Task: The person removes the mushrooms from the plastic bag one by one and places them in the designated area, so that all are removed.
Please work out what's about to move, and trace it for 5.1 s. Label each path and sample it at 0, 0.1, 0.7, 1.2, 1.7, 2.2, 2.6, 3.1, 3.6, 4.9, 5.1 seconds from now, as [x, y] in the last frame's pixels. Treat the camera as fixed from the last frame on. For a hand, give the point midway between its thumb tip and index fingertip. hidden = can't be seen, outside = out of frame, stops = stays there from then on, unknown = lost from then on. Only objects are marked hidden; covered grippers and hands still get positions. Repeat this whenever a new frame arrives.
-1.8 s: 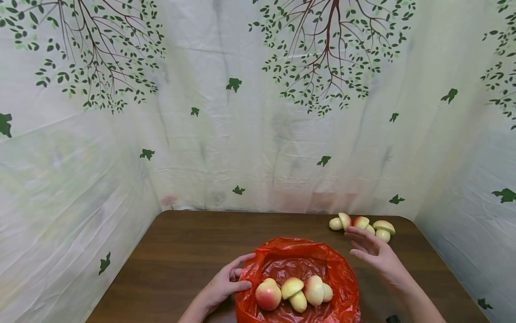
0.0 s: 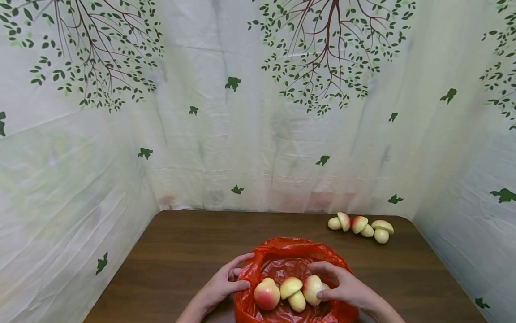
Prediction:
cream toy mushroom with red-tinged cap: [314, 290] [314, 290] [315, 291] [314, 289] [316, 283] [321, 276] [328, 264] [338, 245] [344, 236] stops
right hand: [305, 278] [305, 279] [305, 284] [304, 282] [306, 277] [311, 270] [321, 258] [332, 240] [336, 231] stops

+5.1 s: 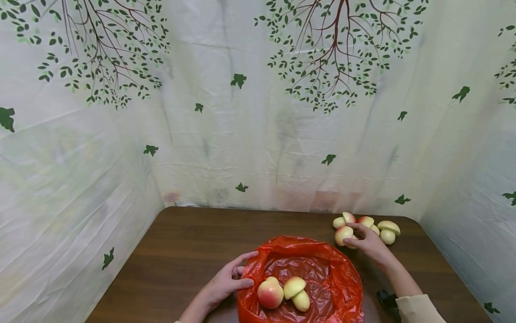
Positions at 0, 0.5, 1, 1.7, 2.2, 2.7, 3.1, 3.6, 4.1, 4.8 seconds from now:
right hand: [338, 231] [337, 232] [336, 233] [338, 231] [343, 228] [340, 223] [335, 227] [324, 235] [312, 244] [298, 262]

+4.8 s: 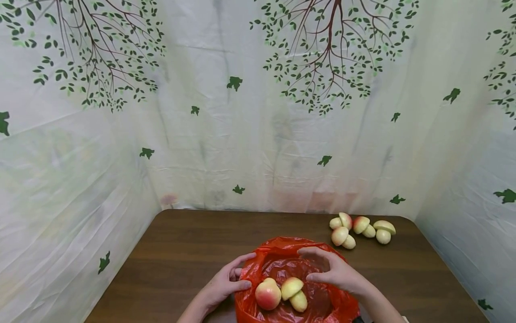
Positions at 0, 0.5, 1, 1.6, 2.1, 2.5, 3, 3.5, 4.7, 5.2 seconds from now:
pale yellow toy mushroom: [294, 293] [294, 293] [294, 293] [294, 294] [294, 294] [294, 291] [301, 281] [314, 266] [352, 241] [364, 240]
right hand: [295, 262] [287, 273] [284, 280] [281, 285] [282, 286] [283, 283] [290, 272] [305, 257] [345, 233] [356, 233]

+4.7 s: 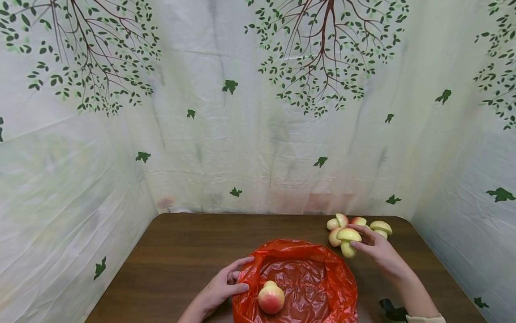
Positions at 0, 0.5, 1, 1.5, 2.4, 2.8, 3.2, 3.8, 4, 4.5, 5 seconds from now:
pale yellow toy mushroom: [348, 241] [360, 239] [364, 242] [364, 243] [362, 245] stops
right hand: [341, 234] [353, 233] [357, 234] [358, 236] [357, 237] [358, 236] [359, 229] [341, 223] [332, 226] [308, 240] [289, 253]

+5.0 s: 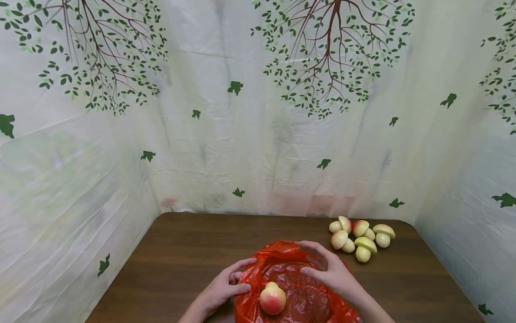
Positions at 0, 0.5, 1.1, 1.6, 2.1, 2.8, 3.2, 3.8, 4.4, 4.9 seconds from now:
toy mushroom with red and yellow cap: [272, 299] [272, 299] [272, 299] [272, 299] [272, 300] [277, 290] [288, 274] [315, 248] [350, 235] [374, 235]
right hand: [291, 255] [274, 271] [267, 282] [264, 290] [263, 293] [268, 283] [280, 268] [309, 244] [343, 229] [367, 230]

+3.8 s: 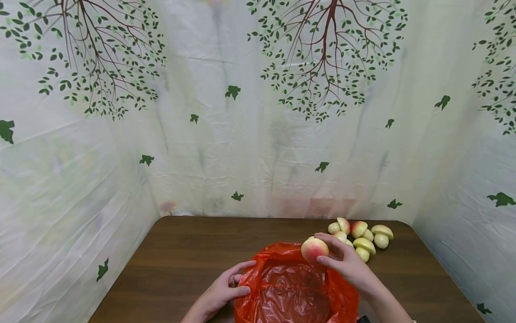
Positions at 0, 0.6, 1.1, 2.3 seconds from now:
toy mushroom with red and yellow cap: [314, 250] [348, 236] [372, 236] [388, 257]
right hand: [308, 246] [342, 230] [365, 231] [378, 253]

